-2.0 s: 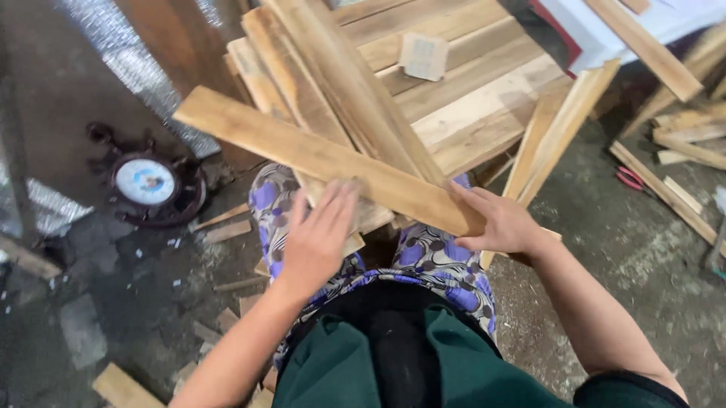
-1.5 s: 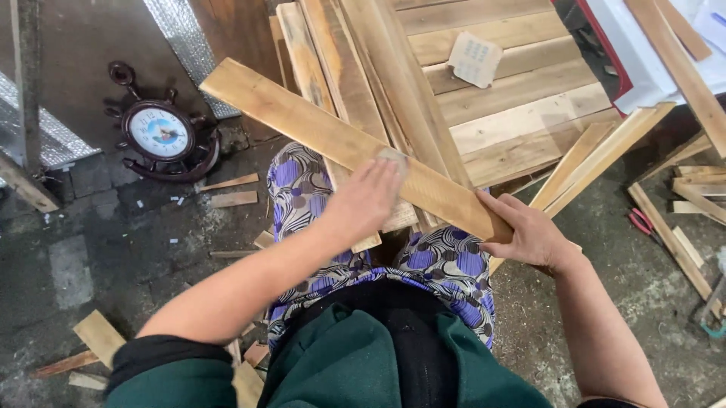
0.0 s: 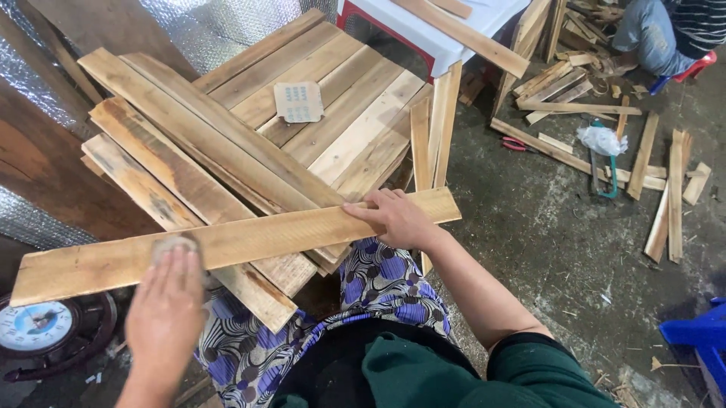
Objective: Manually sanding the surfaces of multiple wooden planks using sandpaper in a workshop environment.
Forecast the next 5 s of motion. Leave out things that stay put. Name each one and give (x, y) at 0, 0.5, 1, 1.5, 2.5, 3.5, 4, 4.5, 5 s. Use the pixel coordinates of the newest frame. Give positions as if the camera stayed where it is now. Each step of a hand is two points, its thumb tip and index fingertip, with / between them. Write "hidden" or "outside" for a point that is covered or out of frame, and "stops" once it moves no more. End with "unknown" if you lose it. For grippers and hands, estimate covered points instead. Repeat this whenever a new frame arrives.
light wooden plank with a thin crack: (240, 243) (254, 238) (269, 230) (247, 236) (246, 231) (275, 226) (258, 233) (281, 254) (277, 255)
small folded piece of sandpaper: (176, 249) (85, 255) (175, 241) (213, 234) (241, 233) (72, 257) (137, 281) (264, 234) (62, 280)
left hand: (197, 309)/(191, 252) (115, 286)/(98, 252) (185, 268)/(187, 244) (232, 264)/(233, 237) (251, 267)/(259, 241) (92, 280)/(90, 252) (176, 294)/(167, 271) (275, 266)/(281, 240) (70, 310)/(63, 276)
right hand: (375, 225)/(341, 206) (369, 224)/(339, 208) (382, 230)/(343, 207) (380, 226)/(345, 207) (376, 227)/(343, 205) (381, 230)/(344, 203) (377, 237)/(355, 232) (376, 237)/(352, 222) (370, 239)/(348, 219)

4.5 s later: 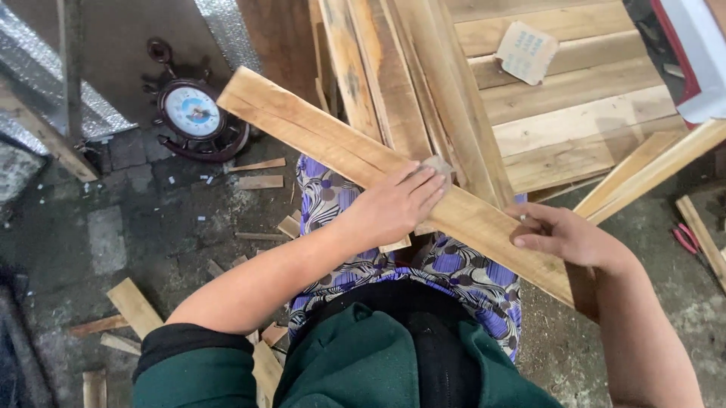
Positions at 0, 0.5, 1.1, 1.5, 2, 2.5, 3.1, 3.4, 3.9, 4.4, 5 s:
light wooden plank with a thin crack: (417, 195) (417, 195) (419, 192) (410, 188) (405, 183) (414, 187) (402, 182) (399, 179) (386, 167) (396, 171) (410, 182)
small folded piece of sandpaper: (434, 172) (259, 102) (261, 106) (375, 174) (283, 88) (303, 85) (368, 144) (375, 136) (414, 173) (277, 101) (368, 150)
left hand: (423, 207)/(444, 188) (251, 129)/(261, 99) (255, 127)/(262, 101) (363, 195)/(387, 182) (263, 120)/(277, 98) (301, 109)/(297, 90) (348, 161)/(364, 151) (366, 152)/(379, 141) (389, 178)/(416, 168) (262, 97)/(268, 75) (347, 157)/(353, 157)
right hand: (519, 244)/(503, 213) (516, 242)/(507, 210) (506, 272)/(501, 209) (510, 268)/(499, 209) (497, 272)/(494, 209) (492, 270)/(495, 209) (490, 267)/(494, 207) (489, 267)/(492, 207) stops

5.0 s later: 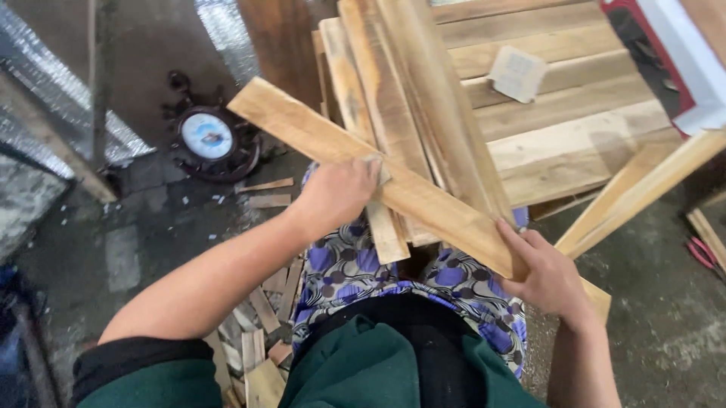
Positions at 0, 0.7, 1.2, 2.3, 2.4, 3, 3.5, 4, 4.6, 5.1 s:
light wooden plank with a thin crack: (417, 201) (426, 200) (415, 192) (403, 190) (407, 189) (408, 191) (418, 194) (429, 195) (414, 191) (400, 181)
small folded piece of sandpaper: (377, 171) (310, 128) (421, 214) (329, 140) (351, 153) (426, 218) (288, 107) (313, 125) (295, 106) (301, 108)
left hand: (357, 178)/(362, 177) (301, 140)/(303, 140) (416, 230)/(417, 205) (317, 149)/(318, 133) (341, 170)/(343, 148) (407, 220)/(404, 205) (272, 130)/(273, 99) (305, 150)/(311, 119) (296, 127)/(294, 133) (294, 129)/(299, 106)

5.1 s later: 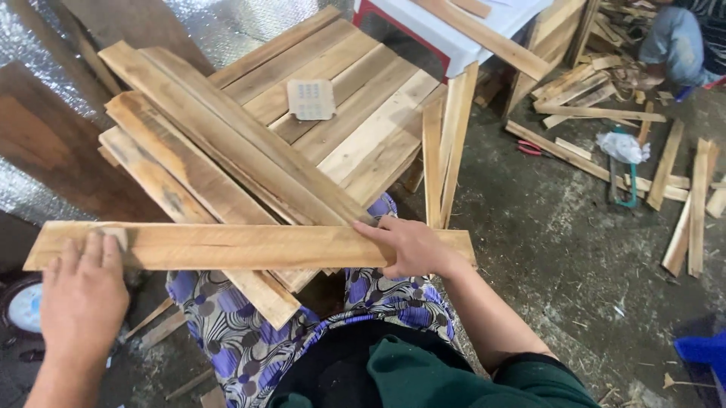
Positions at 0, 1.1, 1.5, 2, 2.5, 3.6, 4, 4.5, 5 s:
light wooden plank with a thin crack: (254, 247) (261, 244) (256, 244) (273, 243) (286, 237) (263, 245) (283, 244) (261, 243) (259, 243)
small folded piece of sandpaper: (110, 240) (66, 239) (226, 239) (222, 249) (161, 243) (231, 246) (79, 244) (151, 234) (247, 245)
left hand: (113, 264)/(108, 239) (71, 255)/(67, 232) (223, 262)/(229, 228) (214, 271)/(224, 246) (172, 257)/(170, 241) (216, 272)/(231, 240) (89, 262)/(74, 241) (141, 271)/(154, 230) (232, 275)/(251, 240)

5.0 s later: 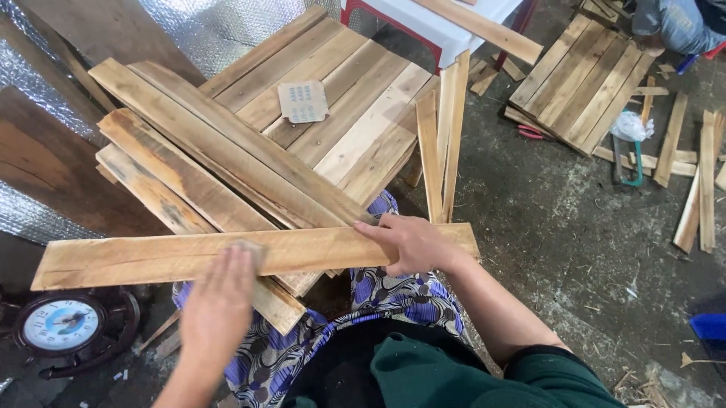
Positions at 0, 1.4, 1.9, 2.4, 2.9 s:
light wooden plank with a thin crack: (259, 253) (258, 252) (256, 251) (256, 253) (288, 244)
small folded piece of sandpaper: (247, 256) (129, 249) (188, 245) (205, 248) (46, 258)
left hand: (234, 287)/(251, 251) (131, 274)/(123, 247) (177, 273)/(201, 237) (203, 265)/(212, 238) (49, 271)/(42, 254)

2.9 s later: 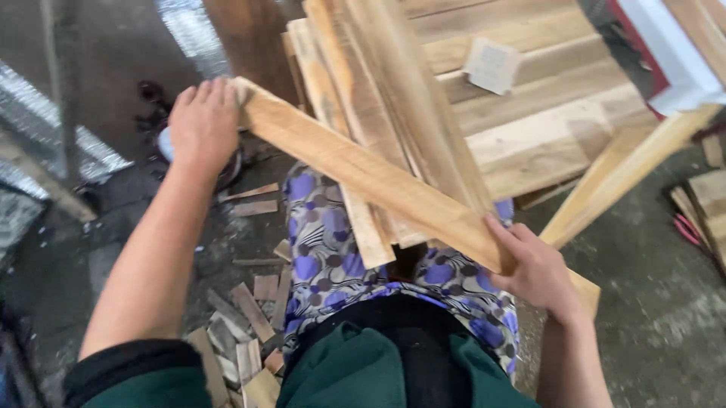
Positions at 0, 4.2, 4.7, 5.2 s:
light wooden plank with a thin crack: (408, 197) (441, 95) stops
golden-brown wooden plank: (590, 181) (589, 190) (567, 241) (564, 91)
right hand: (490, 279)/(486, 217) (533, 216)/(588, 206) (519, 264)/(566, 252) (533, 156)/(574, 93)

